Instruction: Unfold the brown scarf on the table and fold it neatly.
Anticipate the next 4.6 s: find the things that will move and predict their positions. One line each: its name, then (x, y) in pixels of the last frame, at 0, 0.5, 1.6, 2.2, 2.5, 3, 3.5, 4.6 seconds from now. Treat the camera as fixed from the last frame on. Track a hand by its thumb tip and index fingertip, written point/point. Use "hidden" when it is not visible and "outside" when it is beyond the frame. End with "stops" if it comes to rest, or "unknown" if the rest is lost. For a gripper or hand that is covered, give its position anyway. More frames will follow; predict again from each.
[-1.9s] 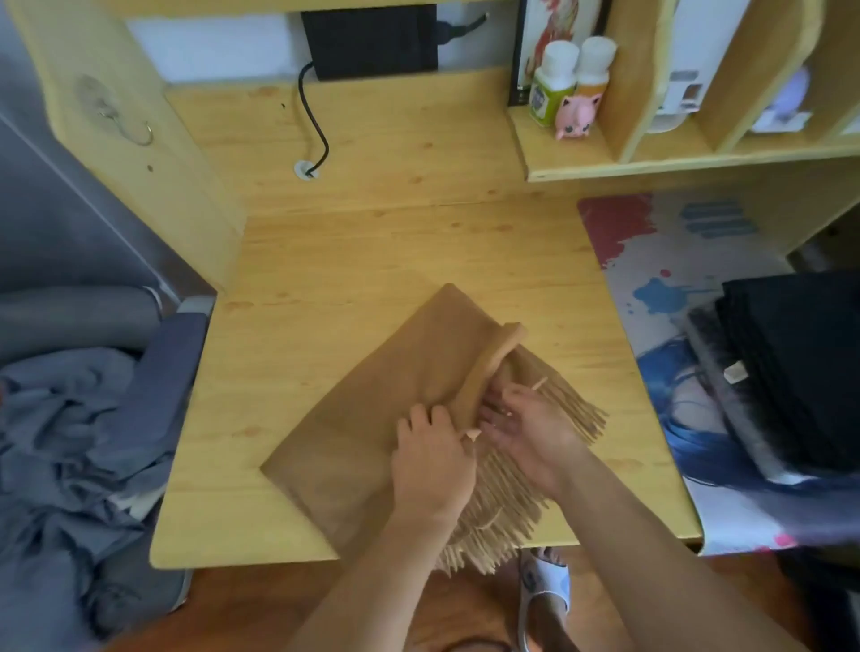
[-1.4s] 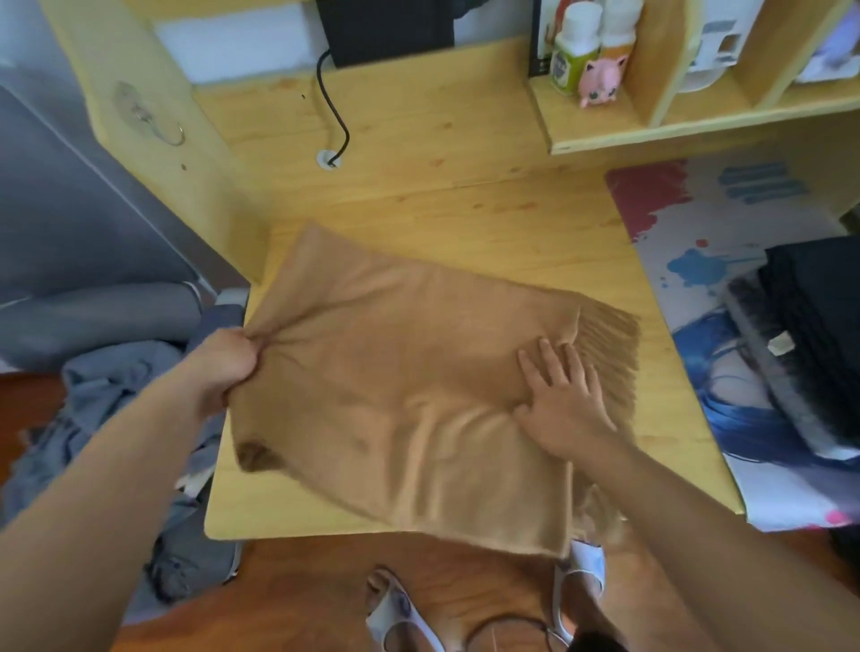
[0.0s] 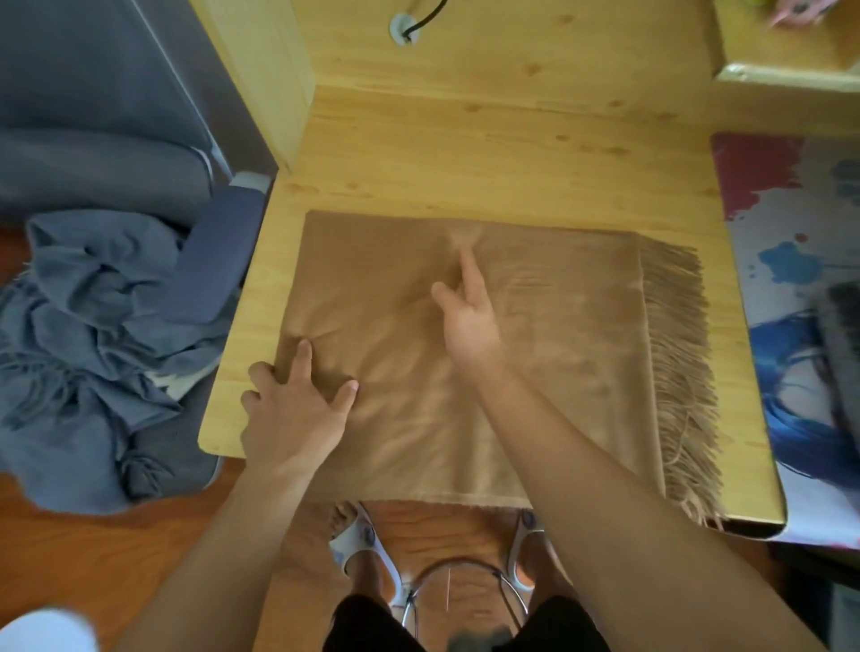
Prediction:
brown fringed scarf: (490, 363) (493, 371) (468, 301) (478, 303) (490, 295) (567, 303) (587, 303) (552, 298)
left hand: (352, 377)/(301, 342) (356, 375)/(300, 340) (337, 359)/(292, 314) (321, 366)/(258, 338) (356, 343)/(344, 292) (440, 217)/(511, 179) (489, 166)/(501, 175) (535, 333)/(517, 284)
right hand: (435, 292)/(459, 253) (445, 515)/(463, 425) (427, 182)/(431, 170) (443, 388)/(446, 352) (469, 302)/(465, 286) (546, 357)/(530, 319) (573, 356)/(561, 334) (647, 333)/(653, 337)

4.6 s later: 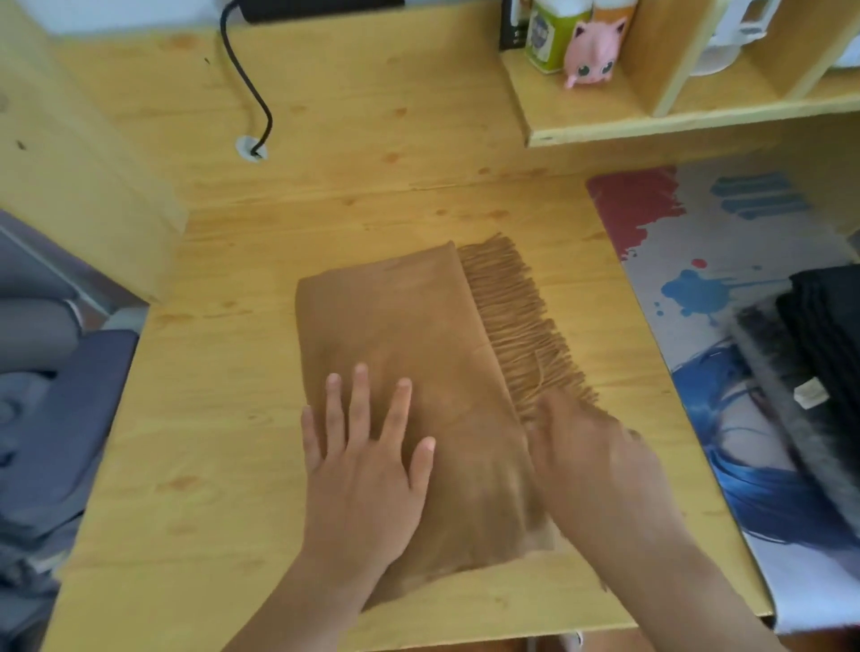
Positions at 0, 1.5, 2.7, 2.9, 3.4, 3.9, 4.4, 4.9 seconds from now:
brown fringed scarf: (430, 397) (417, 404) (422, 564) (440, 562) (437, 548) (437, 567) (472, 541) hidden
left hand: (424, 438)/(399, 383) (382, 562)/(392, 556) (352, 508)/(333, 449) (408, 546)/(389, 475) (417, 534)/(383, 460) (351, 539)/(288, 513) (476, 356)/(469, 368) unknown
right hand: (535, 420)/(543, 424) (503, 537)/(472, 473) (469, 459)/(487, 423) (492, 509)/(499, 439) (408, 580)/(401, 505) (455, 590)/(467, 503) (518, 548)/(531, 454) unknown

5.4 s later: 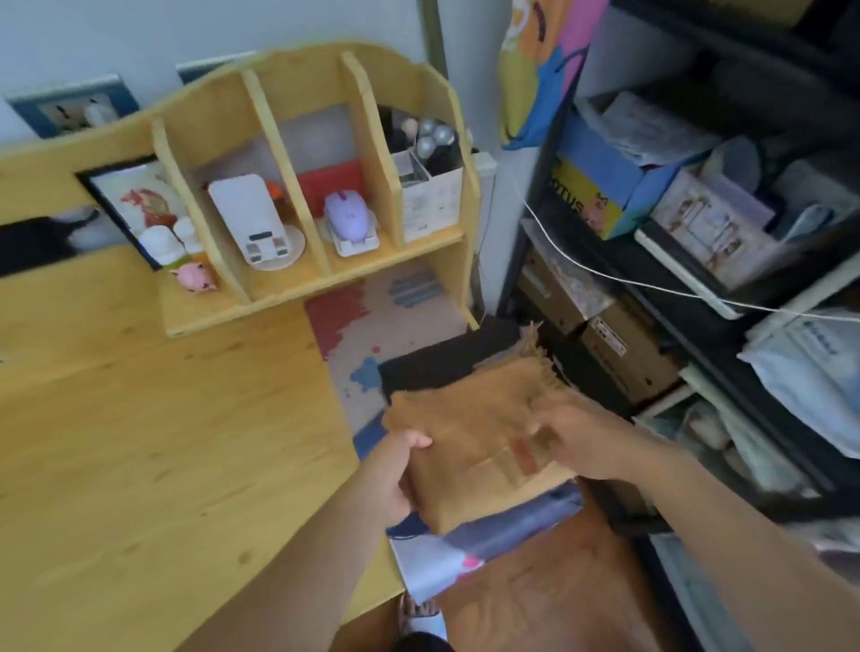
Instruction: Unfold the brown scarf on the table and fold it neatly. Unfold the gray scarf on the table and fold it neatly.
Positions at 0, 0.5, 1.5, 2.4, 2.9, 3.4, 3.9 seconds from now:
brown fringed scarf: (484, 441) (486, 432) (546, 311) (483, 397) (472, 398) (408, 422) (408, 422)
left hand: (437, 443)/(437, 438) (427, 445)/(427, 438) (516, 267)/(507, 279) (485, 409)/(458, 373) (452, 406)/(420, 371) (50, 579)/(58, 561) outside
right hand: (546, 444)/(523, 439) (545, 354)/(518, 359) (569, 365)/(592, 290) (509, 357)/(513, 333) (553, 369)/(568, 369) (168, 492)/(163, 476) outside

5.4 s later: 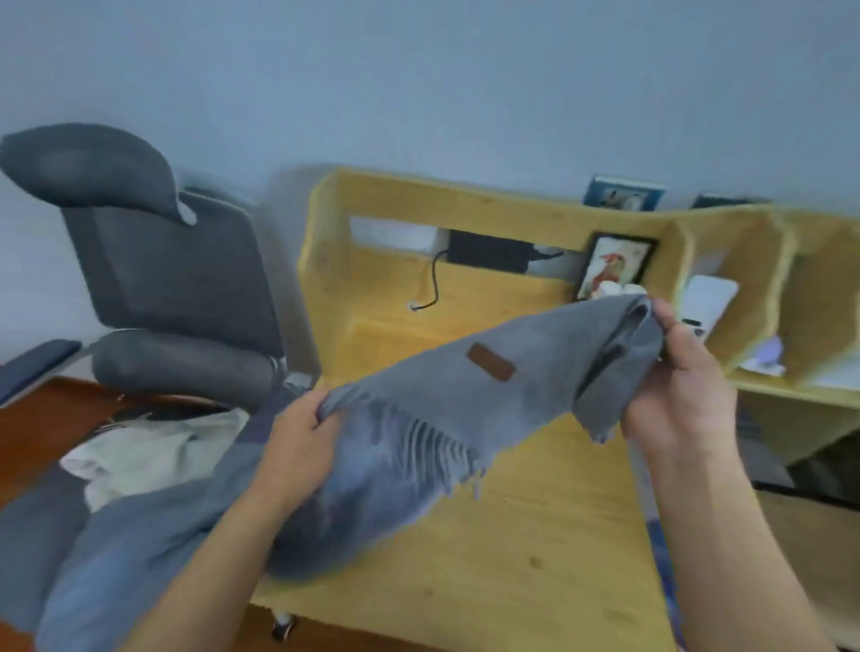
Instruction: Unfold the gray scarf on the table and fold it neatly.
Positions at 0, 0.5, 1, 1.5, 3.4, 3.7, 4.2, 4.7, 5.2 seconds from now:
gray fringed scarf: (390, 444) (461, 461) (426, 442) (416, 497) (474, 499) (540, 472) (427, 506) (449, 379) (493, 468)
left hand: (340, 411)/(342, 425) (511, 290)/(524, 292) (412, 302)/(389, 293) (485, 370)/(485, 309) (482, 539)/(458, 498) (405, 448)/(412, 464) (392, 417)/(391, 413) (187, 289)/(217, 282) (328, 489)/(330, 444)
right hand: (659, 315)/(633, 306) (542, 463)/(569, 383) (617, 367)/(593, 365) (507, 300)/(471, 273) (701, 324)/(683, 314) (770, 365)/(764, 353) (529, 414)/(500, 389) (806, 287)/(776, 266) (653, 586)/(678, 569)

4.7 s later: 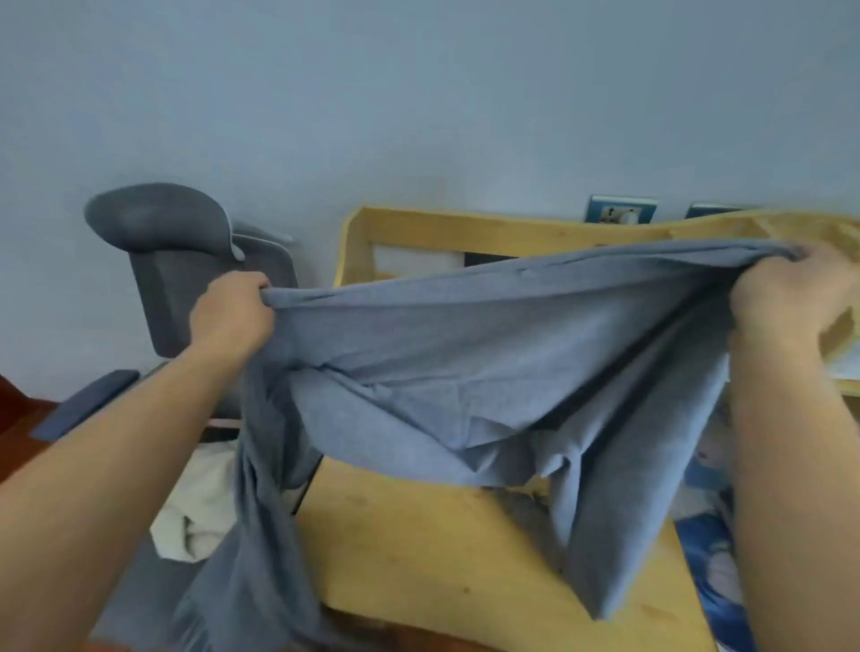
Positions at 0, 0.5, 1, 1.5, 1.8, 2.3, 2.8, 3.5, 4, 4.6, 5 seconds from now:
gray fringed scarf: (470, 376) (516, 458) (536, 411) (545, 507) (529, 485) (537, 537) (623, 540) (660, 536) (538, 538) (429, 521) (413, 506)
left hand: (249, 309)/(272, 302) (368, 478)/(367, 443) (336, 235)/(328, 234) (297, 401)/(283, 386) (331, 257)/(325, 248) (509, 526)/(510, 473) (597, 393)/(605, 397) (643, 414)/(625, 366) (296, 571)/(271, 545) (326, 561)/(293, 526) (295, 506)/(285, 506)
right hand: (769, 273)/(743, 258) (667, 550)/(690, 537) (851, 310)/(853, 309) outside/(855, 535) outside (763, 453)/(759, 463) outside outside (540, 534)/(548, 509) (341, 477)/(336, 459) (393, 399)/(406, 417)

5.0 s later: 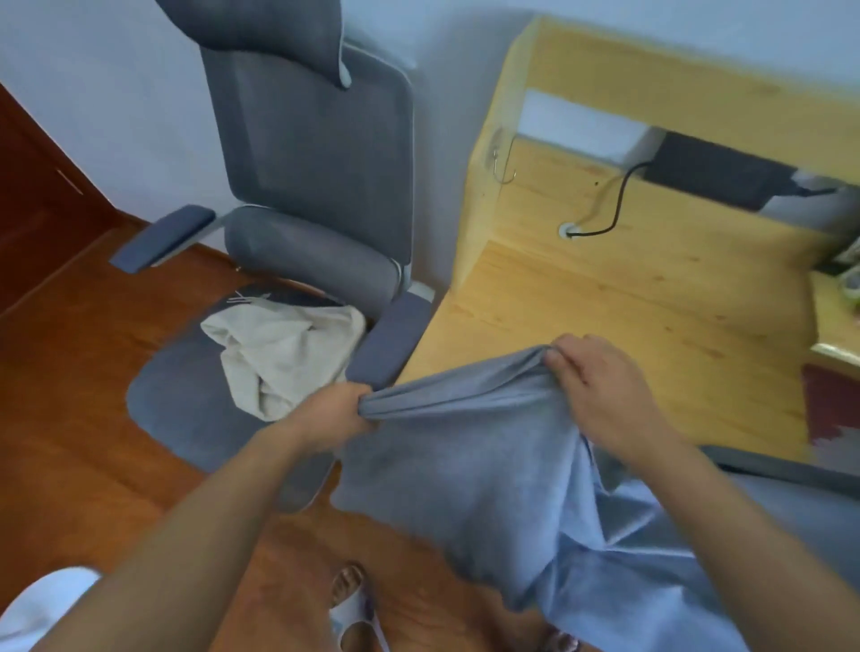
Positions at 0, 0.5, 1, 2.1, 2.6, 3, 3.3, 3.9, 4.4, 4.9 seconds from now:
gray fringed scarf: (537, 484) (498, 413) (536, 466) (585, 482) (566, 453) (605, 521) (749, 572) outside (833, 651) outside
left hand: (383, 426)/(373, 423) (330, 213)/(303, 152) (332, 451)/(346, 474) (393, 458)/(404, 451) (275, 387)/(304, 389) (373, 244)/(398, 271) (698, 594)/(697, 548) (631, 496)/(642, 500) (626, 472)/(613, 450) outside
right hand: (548, 349)/(558, 376) (651, 268)/(675, 231) (631, 558)/(646, 512) (466, 502)/(458, 459) (530, 551)/(575, 572) (509, 636)/(504, 584) (707, 478)/(684, 463) (603, 559)/(613, 451) (605, 544)/(583, 503) outside

